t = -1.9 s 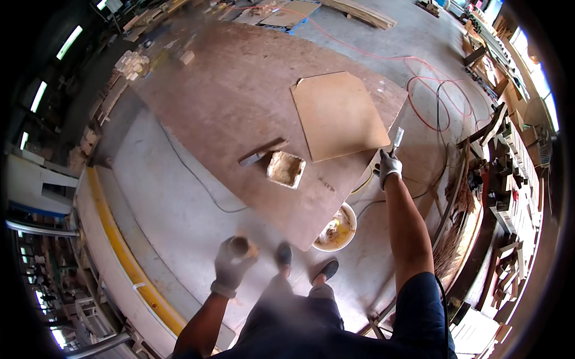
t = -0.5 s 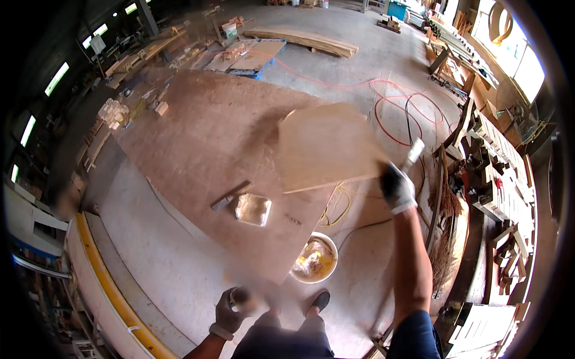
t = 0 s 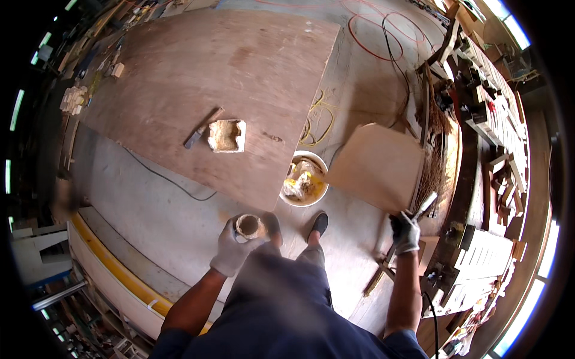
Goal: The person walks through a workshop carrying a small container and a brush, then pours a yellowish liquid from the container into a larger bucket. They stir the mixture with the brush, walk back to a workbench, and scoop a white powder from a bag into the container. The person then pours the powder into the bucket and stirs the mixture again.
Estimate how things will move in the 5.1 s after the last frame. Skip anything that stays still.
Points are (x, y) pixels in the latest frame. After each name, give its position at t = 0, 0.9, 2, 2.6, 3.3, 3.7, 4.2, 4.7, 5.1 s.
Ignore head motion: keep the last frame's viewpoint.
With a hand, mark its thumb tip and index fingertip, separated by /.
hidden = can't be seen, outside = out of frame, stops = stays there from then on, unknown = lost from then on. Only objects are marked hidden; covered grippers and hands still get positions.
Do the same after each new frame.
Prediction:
small crusty cylindrical cup: (250, 227) (260, 228) (385, 104) (341, 13) outside outside outside (165, 4) (155, 17)
metal chisel with dark handle: (420, 209) (355, 204) (429, 66) outside outside outside outside outside (137, 9)
thin brown board with clipped corners: (377, 168) (305, 172) (305, 172) (305, 172) (305, 172) hidden hidden hidden hidden
left hand: (263, 239)/(248, 218) (272, 241)/(258, 218) (396, 112)/(381, 94) (361, 16)/(338, 10) outside outside outside outside/(162, 5) (158, 11)/(150, 22)
right hand: (402, 212)/(403, 207) (342, 214)/(342, 213) (425, 76)/(421, 78) (381, 5)/(379, 9) outside outside outside outside (141, 11)/(145, 9)

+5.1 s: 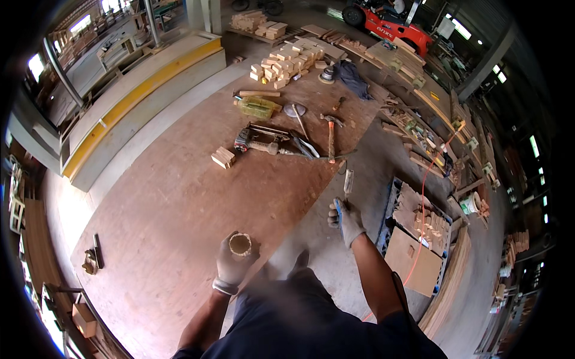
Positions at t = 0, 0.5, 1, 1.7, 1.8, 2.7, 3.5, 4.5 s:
small crusty cylindrical cup: (241, 245) (248, 246) (258, 258) (265, 253) (264, 252) (284, 287) (347, 331) outside
metal chisel with dark handle: (347, 191) (322, 155) (294, 136) (318, 128) (329, 133) (371, 242) (408, 342) outside
thin wooden stirring stick: (300, 123) (300, 123) (299, 120) (317, 109) (329, 114) (369, 235) (422, 337) hidden
left hand: (256, 251)/(238, 235) (266, 248)/(246, 238) (271, 254)/(259, 250) (278, 254)/(261, 250) (280, 253)/(261, 247) (299, 295)/(282, 276) (348, 341)/(350, 321) outside
right hand: (334, 200)/(335, 208) (318, 167)/(321, 168) (296, 144)/(302, 144) (317, 137)/(322, 141) (327, 144)/(331, 149) (361, 252)/(364, 255) (399, 342)/(396, 347) outside

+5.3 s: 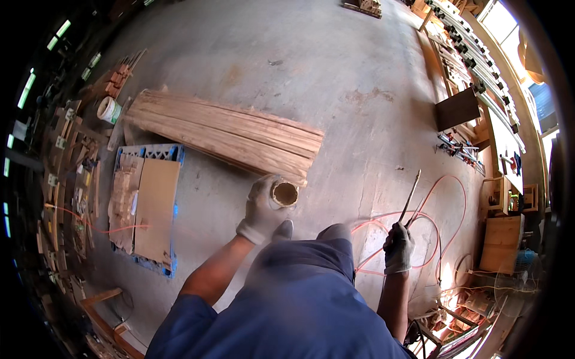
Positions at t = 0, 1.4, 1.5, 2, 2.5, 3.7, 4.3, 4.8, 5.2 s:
small crusty cylindrical cup: (285, 194) (316, 20) (309, 17) outside (221, 2) (149, 19) (118, 46) (110, 55) (100, 74)
metal chisel with dark handle: (409, 223) (328, 12) (318, 11) outside outside (150, 16) (125, 30) (108, 53) (99, 65)
thin wooden stirring stick: (409, 199) (312, 25) (301, 26) (256, 8) (217, 13) (146, 33) (123, 38) (111, 64) (104, 76)
left hand: (291, 202)/(278, 177) (328, 24)/(310, 16) (321, 20)/(302, 13) outside outside/(217, 2) (151, 16)/(150, 19) (121, 41)/(119, 47) (111, 52)/(110, 56) (101, 68)/(100, 76)
right hand: (399, 222)/(397, 227) (327, 18)/(328, 22) (317, 15)/(319, 20) outside (227, 1)/(230, 1) (154, 15)/(155, 15) (128, 32)/(129, 29) (111, 52)/(112, 52) (102, 63)/(102, 65)

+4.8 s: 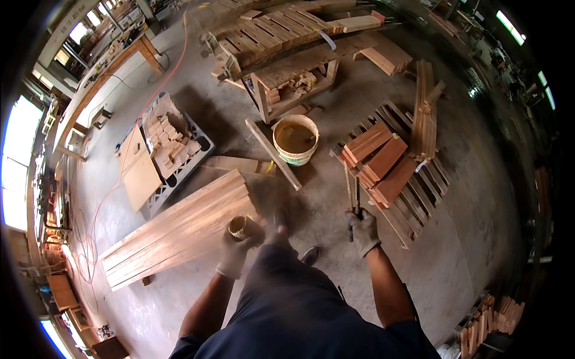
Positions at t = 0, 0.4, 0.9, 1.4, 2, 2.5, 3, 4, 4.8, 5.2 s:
small crusty cylindrical cup: (243, 229) (265, 165) (280, 138) (305, 127) (289, 98) (295, 131) (296, 142) (289, 157) (303, 141) (302, 142)
metal chisel with dark handle: (358, 202) (340, 161) (327, 134) (329, 125) (314, 101) (284, 73) (332, 150) (326, 189) (322, 141) (306, 135)
thin wooden stirring stick: (349, 188) (324, 144) (311, 123) (310, 118) (293, 92) (272, 74) (280, 70) stops
left hand: (258, 234)/(251, 223) (280, 173)/(270, 161) (296, 143)/(284, 134) (318, 131)/(309, 124) (298, 100)/(294, 97) (305, 134)/(295, 128) (298, 148)/(291, 134) (297, 158)/(293, 154) (306, 145)/(300, 134) (301, 146)/(298, 134)
right hand: (347, 213)/(349, 216) (332, 172)/(330, 171) (325, 145)/(324, 145) (329, 133)/(326, 140) (316, 107)/(316, 107) (295, 72)/(294, 67) (333, 156)/(336, 158) (323, 192)/(324, 195) (328, 148)/(327, 143) (312, 136)/(310, 135)

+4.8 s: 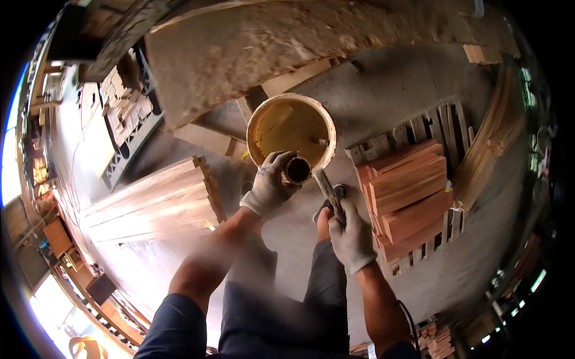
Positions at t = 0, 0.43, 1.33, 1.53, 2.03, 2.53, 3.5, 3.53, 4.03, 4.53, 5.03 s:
small crusty cylindrical cup: (296, 171) (287, 192) (274, 182) (278, 185) (283, 180) (280, 184) (276, 178) (275, 177) (278, 179) (270, 173) (278, 162)
metal chisel with dark handle: (330, 195) (300, 185) (276, 184) (287, 192) (291, 192) (295, 192) (292, 191) (290, 191) (291, 182) (293, 176) (329, 184)
left hand: (299, 181)/(294, 154) (285, 198)/(284, 173) (268, 188)/(271, 165) (272, 191)/(277, 167) (276, 187)/(280, 163) (270, 190)/(275, 166) (268, 181)/(274, 159) (267, 181)/(273, 159) (269, 185)/(273, 162) (265, 185)/(266, 161) (273, 172)/(273, 154)
right hand: (335, 219)/(338, 203) (311, 195)/(309, 187) (282, 192)/(288, 195) (291, 206)/(292, 197) (300, 194)/(303, 189) (293, 192)/(304, 185) (288, 177)/(287, 184) (288, 179)/(285, 188) (292, 185)/(303, 181) (303, 180)/(311, 183) (337, 195)/(338, 204)

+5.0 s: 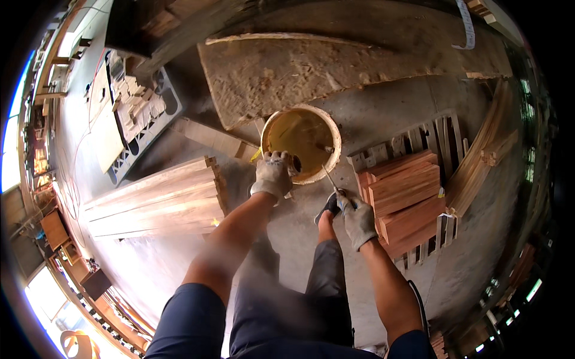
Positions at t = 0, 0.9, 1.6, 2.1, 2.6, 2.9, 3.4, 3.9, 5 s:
small crusty cylindrical cup: (289, 164) (278, 156) (297, 183) (295, 194) (287, 192) (289, 191) (288, 190) (289, 181) (252, 153)
metal chisel with dark handle: (334, 186) (332, 194) (332, 191) (325, 185) (322, 186) (326, 185) (327, 188) (331, 189) (357, 200)
left hand: (285, 173)/(285, 157) (282, 174)/(279, 155) (302, 202)/(288, 166) (310, 207)/(287, 173) (300, 203)/(280, 174) (305, 206)/(283, 172) (302, 199)/(280, 170) (299, 197)/(286, 172) (276, 172)/(230, 115)
right hand: (341, 195)/(341, 204) (338, 205)/(337, 218) (339, 200)/(336, 212) (339, 199)/(329, 211) (337, 200)/(329, 215) (341, 201)/(336, 216) (340, 206)/(333, 217) (340, 207)/(334, 216) (359, 216)/(354, 229)

